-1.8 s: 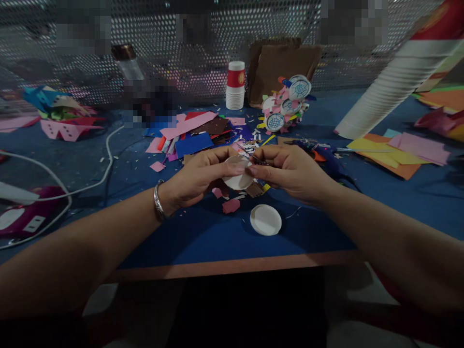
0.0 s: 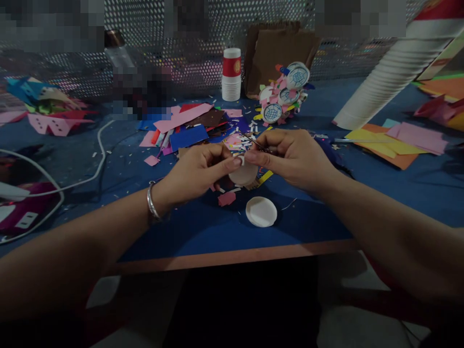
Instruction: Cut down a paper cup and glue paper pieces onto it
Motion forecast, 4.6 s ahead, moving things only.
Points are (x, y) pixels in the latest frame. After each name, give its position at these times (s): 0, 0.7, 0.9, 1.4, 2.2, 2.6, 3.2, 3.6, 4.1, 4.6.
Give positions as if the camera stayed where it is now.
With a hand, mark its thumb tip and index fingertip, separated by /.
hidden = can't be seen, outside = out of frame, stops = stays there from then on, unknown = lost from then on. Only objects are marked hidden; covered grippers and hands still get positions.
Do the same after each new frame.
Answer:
white paper cup base: (243, 171) (217, 148) (220, 150) (222, 152) (240, 170) (242, 172) (243, 169) (232, 156) (232, 156) (233, 159)
white paper cup base: (261, 212) (261, 212) (261, 212) (250, 195) (246, 166) (246, 167) (246, 161) (237, 153) (236, 150) (238, 155)
small metal thread snips: (260, 147) (253, 190) (253, 187) (257, 172) (258, 146) (258, 147) (263, 146) (258, 150) (259, 150) (256, 157)
left hand: (251, 162)/(232, 169) (218, 130)/(211, 147) (220, 134)/(215, 150) (225, 137)/(226, 130) (249, 163)/(253, 153) (247, 160)/(255, 160) (241, 148)/(252, 155) (235, 137)/(243, 147) (246, 168)/(248, 146) (249, 180)/(255, 147)
right hand: (236, 159)/(259, 162) (249, 204)/(256, 204) (248, 200)/(254, 199) (242, 186)/(252, 182) (245, 156)/(257, 155) (245, 155)/(257, 156) (243, 150)/(255, 154) (238, 164)/(249, 161) (240, 161)/(250, 161) (237, 173)/(251, 168)

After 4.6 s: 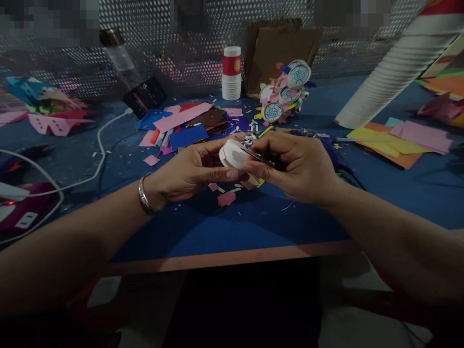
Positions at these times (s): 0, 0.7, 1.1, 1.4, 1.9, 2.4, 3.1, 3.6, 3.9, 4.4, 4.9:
white paper cup base: (232, 159) (231, 154) (230, 157) (232, 160) (232, 165) (224, 153) (222, 143) (221, 145) stops
white paper cup base: (237, 154) (235, 150) (231, 148) (232, 149) (233, 154) (229, 153) (227, 143) stops
small metal thread snips: (256, 156) (252, 161) (262, 143) (261, 143) (260, 147) (256, 144) (247, 159) stops
left hand: (248, 180)/(255, 146) (245, 170)/(247, 131) (242, 171)/(242, 127) (245, 171)/(248, 143) (231, 154)/(245, 144) (234, 174)/(242, 141) (231, 167)/(231, 127) (229, 166)/(235, 129) (229, 167)/(235, 132) stops
right hand: (237, 173)/(251, 167) (235, 176)/(245, 170) (238, 163)/(249, 149) (240, 162)/(246, 152) (240, 168)/(244, 156) (241, 161)/(244, 150) (233, 171)/(242, 169) (232, 170)/(246, 170) stops

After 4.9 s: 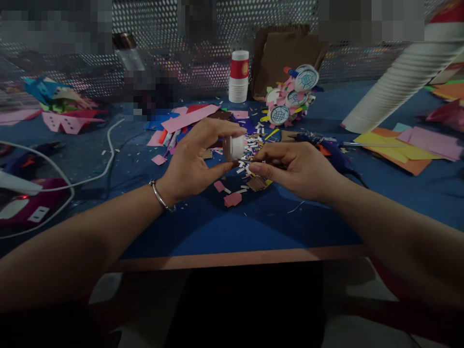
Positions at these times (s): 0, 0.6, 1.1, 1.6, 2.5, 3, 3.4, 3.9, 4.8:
white paper cup base: (231, 148) (233, 150) (233, 152) (234, 154) (238, 184) (241, 176) (239, 164) stops
white paper cup base: (239, 147) (240, 150) (240, 152) (240, 154) (240, 178) (243, 169) (240, 155) (242, 161) (240, 156)
small metal thread snips: (256, 161) (263, 151) (263, 154) (261, 152) (256, 166) (265, 153) (256, 152) (256, 162) (264, 146)
left hand: (239, 169)/(246, 136) (240, 171)/(238, 137) (239, 173)/(245, 142) (244, 168)/(242, 147) (253, 181)/(242, 187) (262, 174)/(249, 175) (255, 166)/(245, 162) (258, 173)/(253, 168) (249, 174)/(242, 168)
right hand: (242, 171)/(255, 174) (247, 161)/(260, 169) (246, 166)/(261, 171) (247, 160)/(263, 170) (243, 184)/(257, 184) (253, 168)/(265, 174) (249, 163)/(257, 167) (246, 170)/(266, 173) (252, 153)/(273, 166)

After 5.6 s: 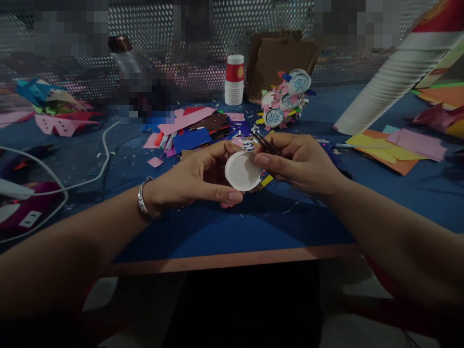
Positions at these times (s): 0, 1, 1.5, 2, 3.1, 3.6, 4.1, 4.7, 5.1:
white paper cup base: (242, 171) (234, 161) (222, 144) (225, 151) (225, 153) (226, 155) stops
white paper cup base: (244, 168) (239, 160) (227, 143) (231, 150) (232, 151) (231, 154) (234, 156) (234, 158) (230, 156)
small metal thread snips: (265, 145) (264, 144) (251, 160) (248, 164) (246, 168) (254, 157) (255, 159) (255, 160) (253, 163)
left hand: (247, 201)/(244, 164) (251, 188)/(234, 173) (240, 173)/(217, 132) (238, 172)/(233, 141) (234, 171)/(235, 146) (235, 173)/(231, 147) (233, 171)/(237, 148) (230, 172)/(235, 148) (225, 159)/(237, 155)
right hand: (250, 163)/(254, 162) (248, 159)/(255, 161) (240, 169)/(257, 178) (237, 172)/(260, 183) (235, 175)/(258, 187) (240, 167)/(261, 180) (241, 167)/(263, 182) (242, 167)/(260, 182) (237, 171)/(260, 184)

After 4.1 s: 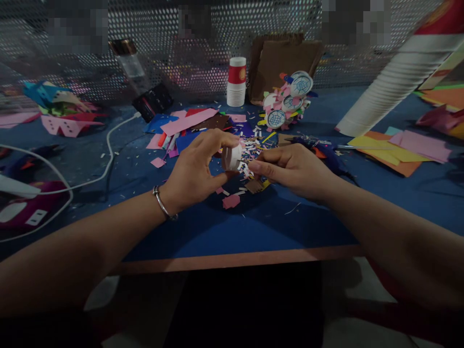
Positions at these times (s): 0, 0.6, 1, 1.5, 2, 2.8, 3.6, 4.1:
white paper cup base: (231, 158) (230, 159) (228, 159) (226, 158) (235, 192) (238, 189) stops
white paper cup base: (236, 157) (236, 159) (232, 157) (227, 155) (236, 185) stops
small metal thread snips: (257, 159) (258, 161) (256, 164) (254, 157) (253, 175) (256, 164) stops
left hand: (235, 171)/(239, 149) (232, 173)/(238, 149) (227, 160)/(239, 155) (236, 165)/(234, 167) (249, 198)/(239, 198) (271, 206)/(248, 196) (275, 204)/(246, 197) (270, 212)/(247, 193)
right hand: (243, 168)/(265, 182) (245, 168)/(263, 183) (239, 172)/(262, 185) (242, 164)/(259, 175) (238, 192)/(252, 191) (245, 181)/(262, 187) (244, 183)/(261, 189) (248, 187)/(263, 193)

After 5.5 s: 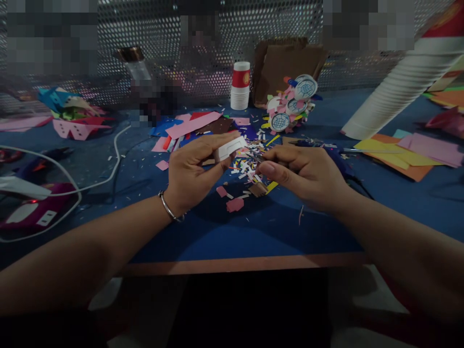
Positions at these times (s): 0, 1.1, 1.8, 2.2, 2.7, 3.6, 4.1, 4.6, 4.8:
white paper cup base: (230, 151) (240, 148) (240, 149) (241, 152) (240, 160) (233, 169) (238, 173) stops
white paper cup base: (231, 145) (244, 144) (244, 145) (245, 147) (242, 154) (237, 164) stops
small metal thread snips: (265, 159) (264, 162) (264, 160) (262, 160) (264, 171) (256, 166) stops
left hand: (240, 160)/(243, 143) (235, 164)/(245, 136) (236, 163)/(244, 136) (239, 167)/(255, 138) (231, 163)/(255, 148) (253, 170)/(243, 173) (259, 178)/(248, 179) (266, 182)/(252, 180) (269, 179)/(251, 178)
right hand: (252, 172)/(268, 181) (261, 156)/(266, 188) (261, 159)/(268, 186) (262, 162)/(273, 186) (257, 170)/(276, 187) (246, 172)/(264, 178) (248, 178)/(266, 185) (249, 178)/(272, 189) (247, 178)/(272, 186)

